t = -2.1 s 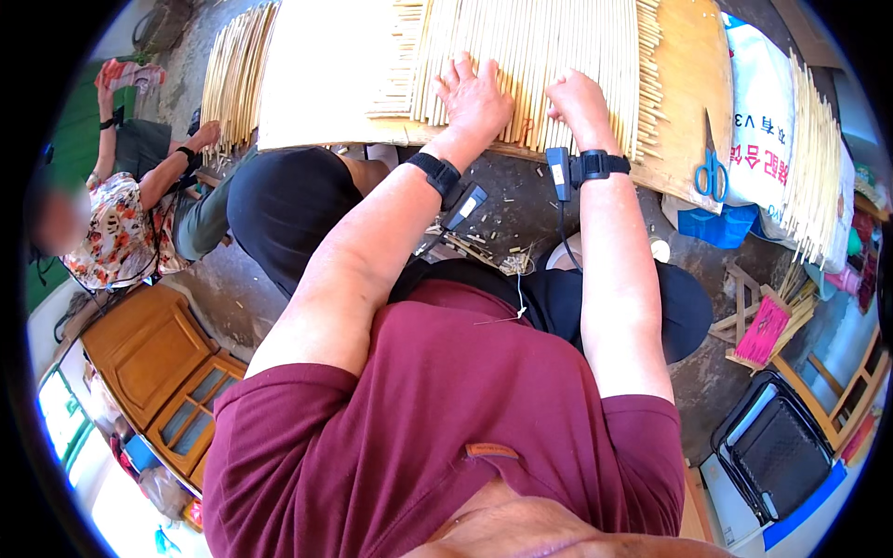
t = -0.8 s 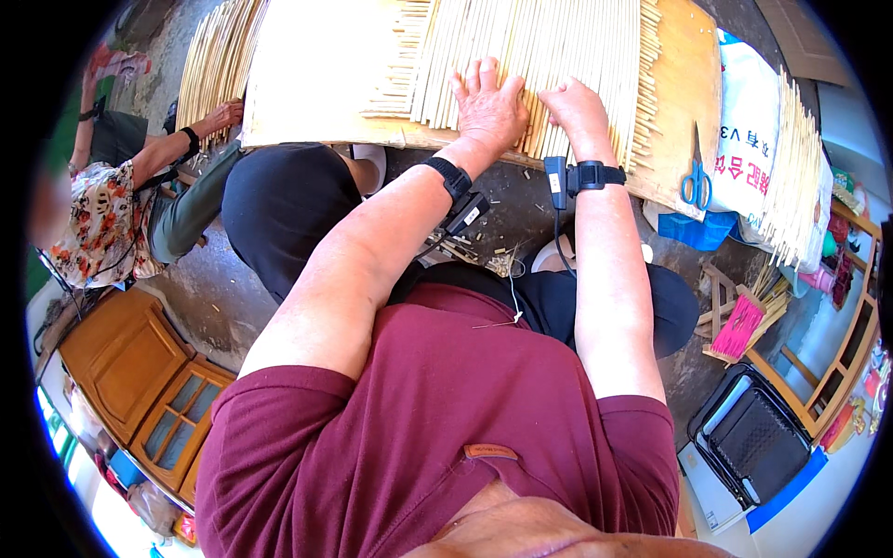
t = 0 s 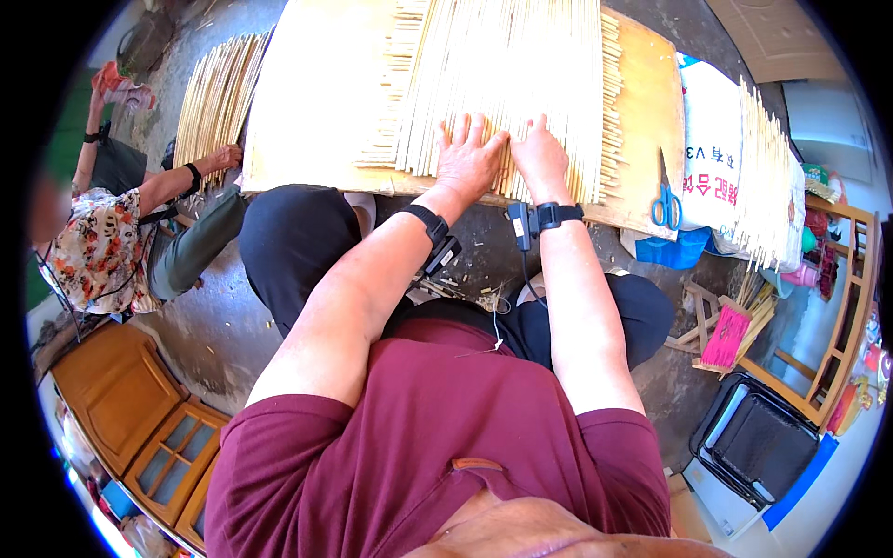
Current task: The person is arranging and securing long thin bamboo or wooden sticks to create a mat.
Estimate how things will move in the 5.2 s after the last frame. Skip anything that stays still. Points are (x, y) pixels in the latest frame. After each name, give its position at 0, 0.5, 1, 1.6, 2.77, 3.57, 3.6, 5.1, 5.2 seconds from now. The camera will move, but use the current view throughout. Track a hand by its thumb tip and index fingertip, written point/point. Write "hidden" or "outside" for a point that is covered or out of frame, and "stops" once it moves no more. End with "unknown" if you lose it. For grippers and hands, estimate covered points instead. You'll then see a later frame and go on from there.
top layer of thin pale sticks (mat): (505, 81) (505, 81) (505, 81) (505, 81) (505, 81) (528, 102) (527, 107) (513, 90) (514, 93)
left hand: (497, 149)/(504, 129) (491, 146)/(502, 126) (489, 144)/(498, 122) (492, 155)/(503, 122) (484, 145)/(491, 114) (478, 153)/(489, 123) (478, 156)/(490, 126) (558, 148)/(521, 85) (560, 149)/(523, 86)
right hand: (514, 132)/(537, 120) (518, 128)/(512, 111) (458, 230)/(458, 226) (573, 335)/(570, 323) (702, 459)/(759, 489) (545, 402)/(553, 392) (536, 392)/(544, 382) (717, 475)/(664, 524) (723, 468)/(683, 507)

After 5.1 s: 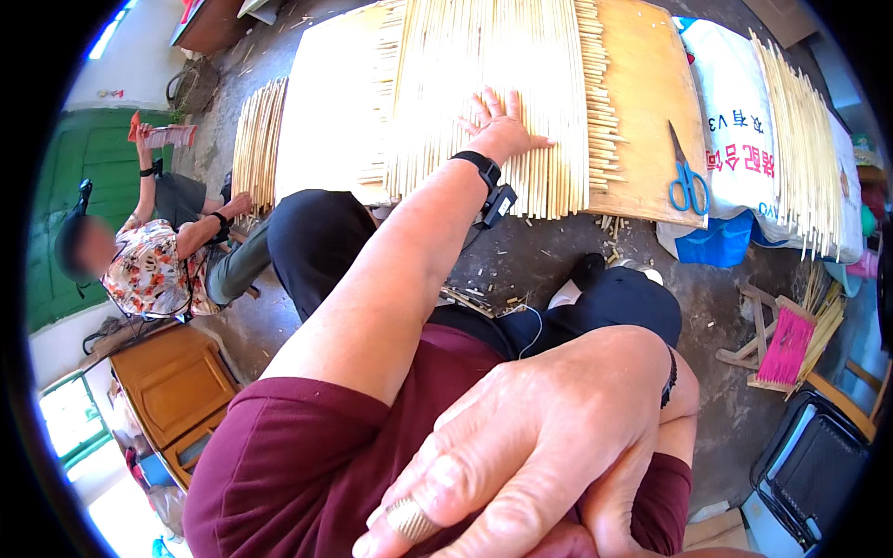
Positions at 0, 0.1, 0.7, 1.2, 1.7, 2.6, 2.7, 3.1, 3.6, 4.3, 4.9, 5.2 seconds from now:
right hand: (633, 553)/outside (628, 546)/outside (648, 552)/(548, 536) outside (705, 552)/outside (367, 185)/(377, 165) (378, 135)/(392, 121) (441, 55)/(480, 33) (448, 46)/(434, 80) (423, 78)/(447, 90) (409, 77)/(442, 49) (422, 92)/(460, 12)

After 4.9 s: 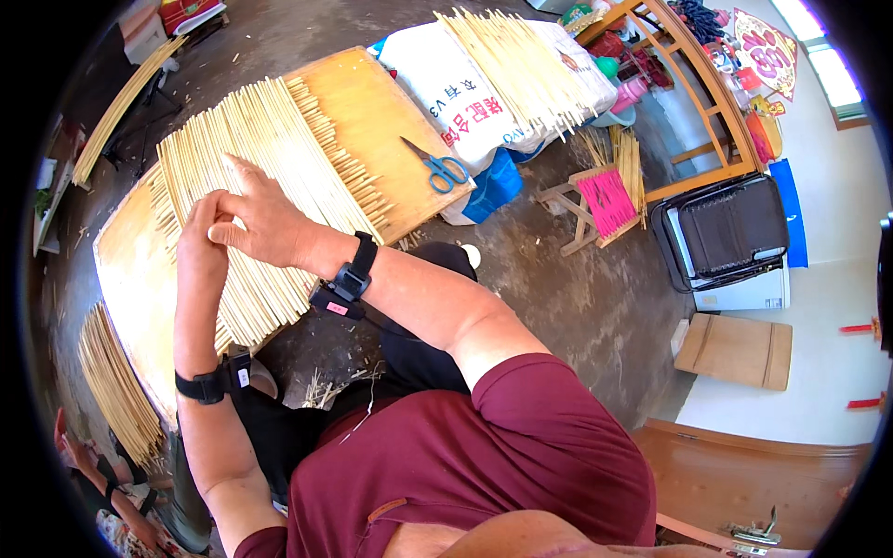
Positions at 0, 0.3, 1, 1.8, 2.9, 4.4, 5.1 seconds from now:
left hand: (216, 220)/(220, 190) (254, 229)/(246, 239) (233, 222)/(251, 226) (245, 217)/(259, 183) (209, 201)/(228, 204) (232, 217)/(223, 189) (253, 207)/(256, 170)
right hand: (211, 241)/(219, 202) (224, 247)/(219, 162) (216, 265)/(211, 277) (221, 233)/(247, 264) (227, 211)/(243, 160) (226, 231)/(241, 241) (238, 208)/(260, 243)

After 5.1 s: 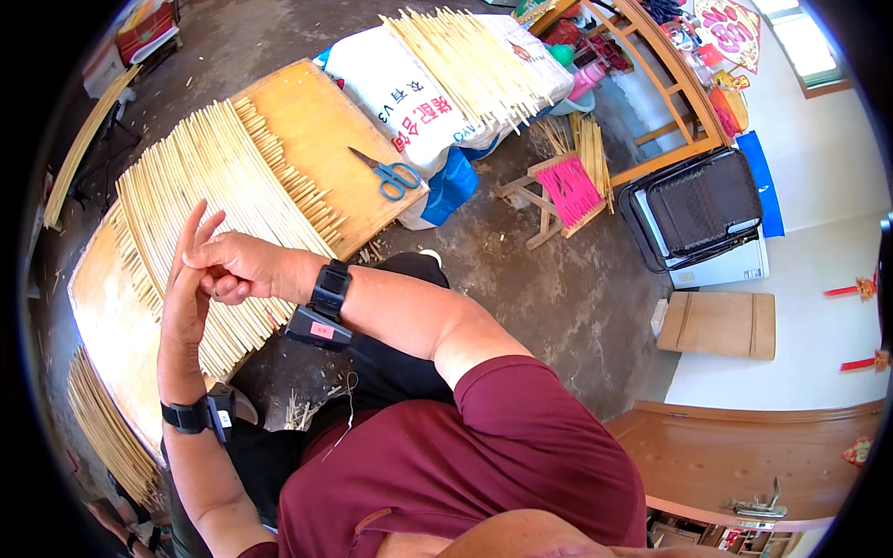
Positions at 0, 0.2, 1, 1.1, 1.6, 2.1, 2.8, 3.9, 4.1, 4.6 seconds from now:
left hand: (201, 241)/(204, 202) (212, 262)/(217, 206) (233, 274)/(235, 304) (240, 277)/(241, 307) (232, 299)/(250, 312) (178, 241)/(160, 217) (242, 312)/(226, 223) (217, 281)/(248, 299) (212, 271)/(248, 285) (207, 254)/(208, 233)
right hand: (187, 245)/(211, 276) (195, 261)/(225, 293) (220, 310)/(185, 268) (218, 320)/(185, 293) (213, 335)/(178, 330) (192, 260)/(191, 239) (209, 335)/(214, 337) (208, 317)/(173, 309) (204, 308)/(172, 296) (183, 272)/(204, 283)

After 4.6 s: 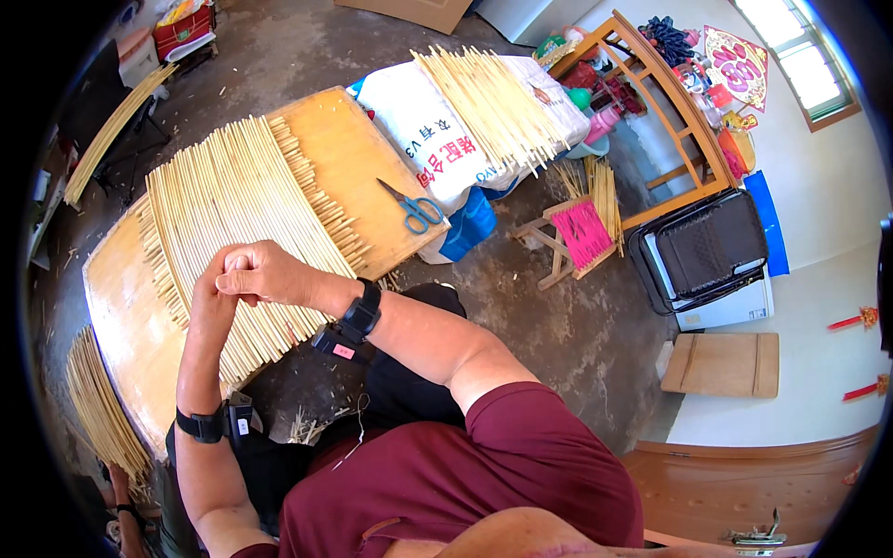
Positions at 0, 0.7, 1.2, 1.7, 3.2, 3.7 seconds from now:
left hand: (238, 262)/(240, 242) (234, 253)/(211, 226) (270, 299)/(278, 320) (246, 273)/(275, 302) (239, 247)/(237, 220) (269, 294)/(266, 309)
right hand: (217, 274)/(235, 288) (241, 231)/(246, 191) (240, 333)/(187, 298) (240, 289)/(182, 244) (224, 234)/(218, 251) (234, 294)/(202, 228)

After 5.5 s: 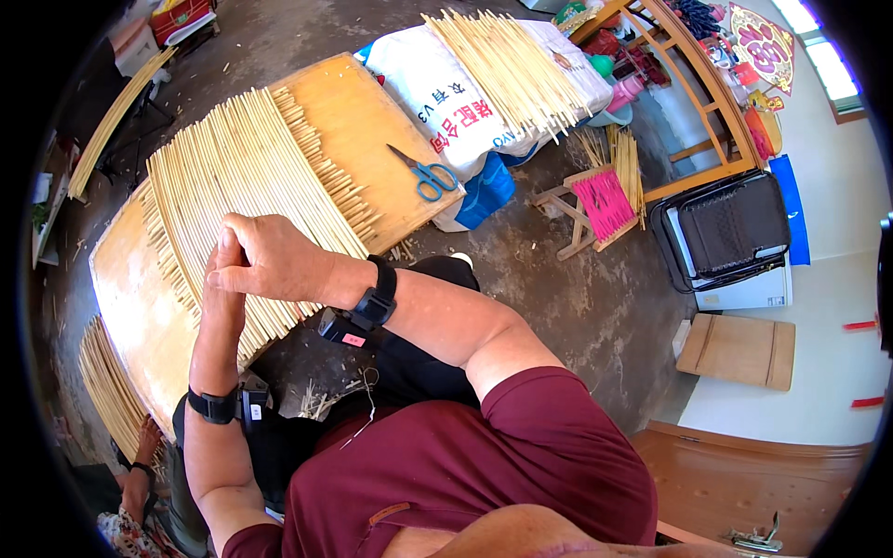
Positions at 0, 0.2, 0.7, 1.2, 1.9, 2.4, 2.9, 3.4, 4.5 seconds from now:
left hand: (226, 224)/(255, 231) (222, 229)/(255, 235) (225, 226)/(246, 215) (266, 284)/(279, 302) (219, 324)/(237, 359) (272, 279)/(247, 215) (270, 309)/(272, 224) (173, 269)/(213, 195) (261, 326)/(274, 340)
right hand: (219, 278)/(234, 250) (219, 264)/(236, 247) (238, 188)/(240, 224) (247, 322)/(193, 273) (255, 267)/(173, 227) (240, 317)/(251, 290) (237, 328)/(242, 326) (230, 256)/(208, 213) (253, 340)/(183, 290)

